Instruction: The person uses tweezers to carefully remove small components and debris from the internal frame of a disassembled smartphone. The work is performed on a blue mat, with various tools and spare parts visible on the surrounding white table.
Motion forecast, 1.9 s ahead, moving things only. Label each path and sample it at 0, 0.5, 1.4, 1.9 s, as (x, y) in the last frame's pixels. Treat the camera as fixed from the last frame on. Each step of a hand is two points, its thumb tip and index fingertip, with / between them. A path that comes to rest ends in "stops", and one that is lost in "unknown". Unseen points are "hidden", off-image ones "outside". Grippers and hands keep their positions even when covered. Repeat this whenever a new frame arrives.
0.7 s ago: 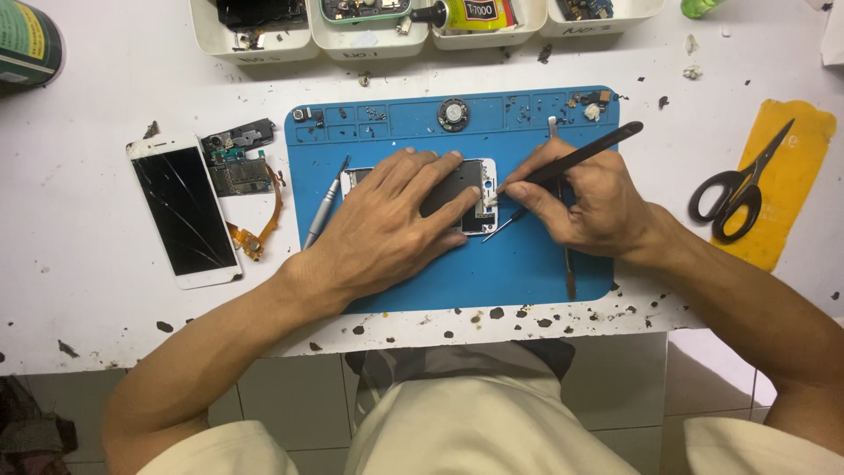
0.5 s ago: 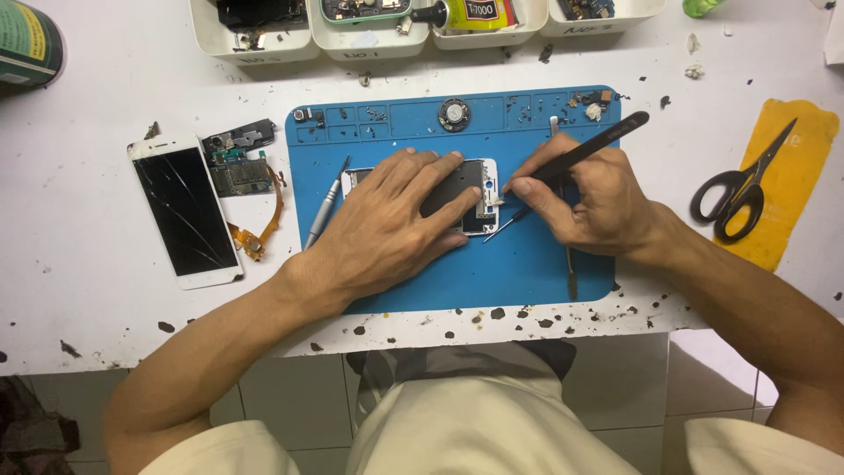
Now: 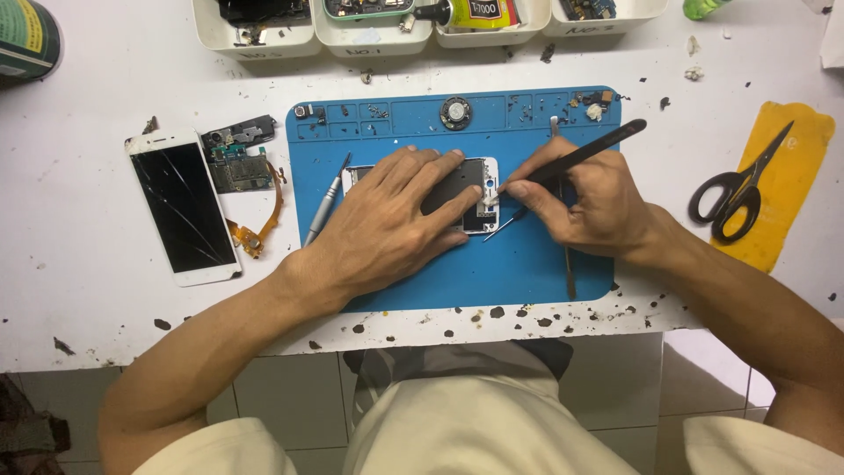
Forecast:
black tweezers: (578, 156) (593, 140) (584, 147) (579, 171)
right hand: (511, 189)/(513, 184) (524, 175)/(527, 165) (513, 181)/(515, 170) (510, 196)/(509, 179)

